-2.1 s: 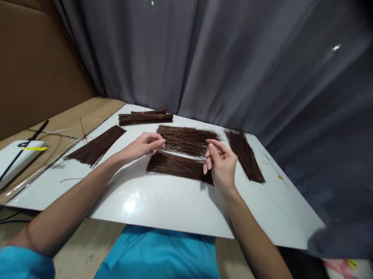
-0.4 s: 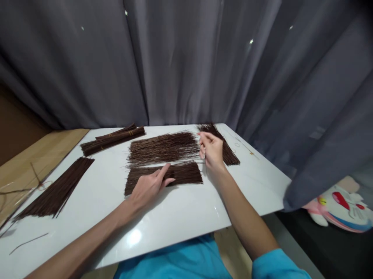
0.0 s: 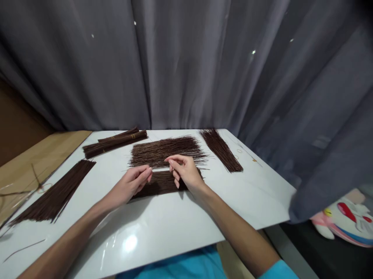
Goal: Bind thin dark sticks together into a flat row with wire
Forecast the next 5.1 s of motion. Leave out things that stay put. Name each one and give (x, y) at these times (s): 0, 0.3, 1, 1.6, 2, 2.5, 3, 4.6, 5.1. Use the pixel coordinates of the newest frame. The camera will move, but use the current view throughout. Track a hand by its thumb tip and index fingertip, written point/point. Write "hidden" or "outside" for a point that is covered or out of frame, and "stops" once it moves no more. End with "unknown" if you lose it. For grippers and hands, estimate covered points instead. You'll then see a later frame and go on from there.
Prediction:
thin dark stick: (164, 162) (152, 170) (153, 171) (153, 173) (153, 174) (152, 175) (152, 176) (152, 178) (156, 185)
left hand: (153, 170)/(150, 181) (150, 167)/(150, 175) (151, 172)/(151, 174) (152, 175)/(153, 175) (152, 172)/(152, 175) (151, 173)/(152, 177) (152, 174)/(152, 180) (151, 179)/(153, 185) (156, 191)/(155, 200)
right hand: (168, 160)/(165, 160) (158, 173)/(155, 173) (157, 175)/(156, 173) (155, 179)/(155, 177) (155, 179)/(155, 178) (151, 181)/(152, 180) (151, 181)/(153, 181) (158, 183)/(156, 185) (157, 181)/(160, 189)

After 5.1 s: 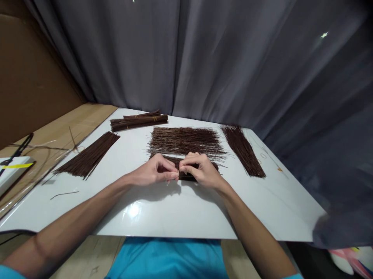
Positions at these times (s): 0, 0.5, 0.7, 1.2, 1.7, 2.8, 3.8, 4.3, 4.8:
thin dark stick: (178, 170) (178, 167) (180, 169) (179, 170) (179, 165) (180, 165) (180, 164) (180, 163) (176, 160)
right hand: (179, 166)/(180, 175) (184, 163)/(182, 169) (185, 164)/(182, 171) (189, 170)/(185, 176) (183, 168)/(181, 176) (181, 169)/(178, 174) (185, 166)/(184, 168) (188, 163)/(187, 166) (181, 168)/(180, 159)

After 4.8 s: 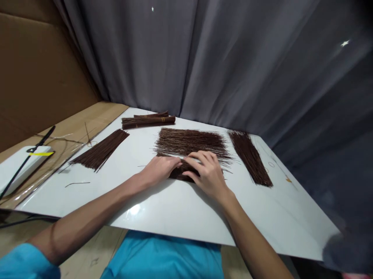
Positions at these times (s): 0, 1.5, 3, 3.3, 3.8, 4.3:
right hand: (186, 168)/(186, 160) (194, 144)/(192, 147) (190, 149)/(188, 148) (192, 147)/(189, 148) (192, 149)/(192, 150) (190, 150)/(190, 151)

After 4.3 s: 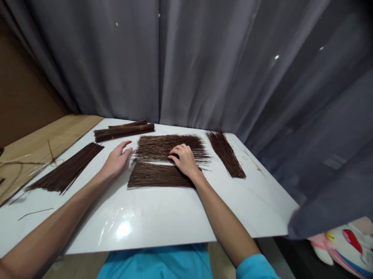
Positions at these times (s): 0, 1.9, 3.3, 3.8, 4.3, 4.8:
thin dark stick: hidden (139, 152) (149, 163) (150, 163) stops
left hand: (133, 147)/(133, 141) (113, 138)/(110, 144) (146, 161)/(150, 161) (149, 160)/(150, 161) (150, 162)/(152, 163) (150, 164)/(154, 162)
right hand: (169, 155)/(170, 155) (171, 162)/(169, 165) (155, 174)/(150, 166) (154, 170)/(152, 170) (152, 167)/(152, 167) (153, 164)/(153, 165)

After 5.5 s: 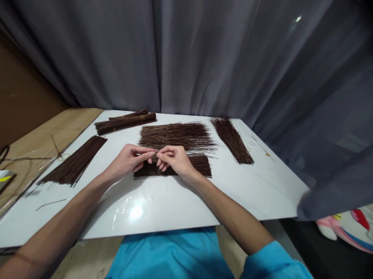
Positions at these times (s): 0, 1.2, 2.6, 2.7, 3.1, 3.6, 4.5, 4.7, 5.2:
thin dark stick: (157, 152) (154, 152) (153, 152) (153, 153) (155, 155) (157, 162) (158, 165) (155, 155) (157, 157)
left hand: (153, 153)/(156, 152) (153, 152)/(155, 152) (152, 153)/(152, 158) (151, 152)/(152, 157) (153, 158)/(154, 165) (154, 167)/(155, 173) (157, 169)/(158, 175) (153, 159)/(155, 165) (157, 159)/(156, 166)
right hand: (155, 153)/(158, 156) (153, 154)/(154, 157) (153, 154)/(153, 156) (153, 154)/(155, 156) (160, 156)/(157, 159) (156, 159)/(158, 167) (158, 160)/(159, 166) (157, 153)/(158, 161) (160, 156)/(160, 164)

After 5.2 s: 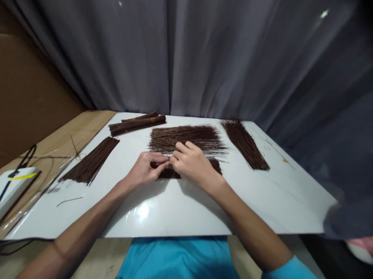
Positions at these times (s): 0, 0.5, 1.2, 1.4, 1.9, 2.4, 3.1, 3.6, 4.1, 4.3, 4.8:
left hand: (170, 163)/(169, 170) (168, 163)/(167, 170) (167, 155)/(168, 161) (168, 156)/(168, 163) (167, 155)/(166, 163) (168, 157)/(162, 167) (170, 162)/(166, 170) (162, 162)/(172, 153) (166, 160)/(170, 163) (167, 160)/(169, 163) (162, 159)/(168, 162)
right hand: (173, 160)/(173, 168) (172, 159)/(174, 168) (169, 156)/(171, 170) (170, 157)/(176, 171) (170, 158)/(175, 171) (170, 161)/(173, 163) (171, 164)/(179, 163) (172, 160)/(175, 160) (173, 160)/(178, 160) (172, 160)/(178, 159) (179, 157)/(187, 157)

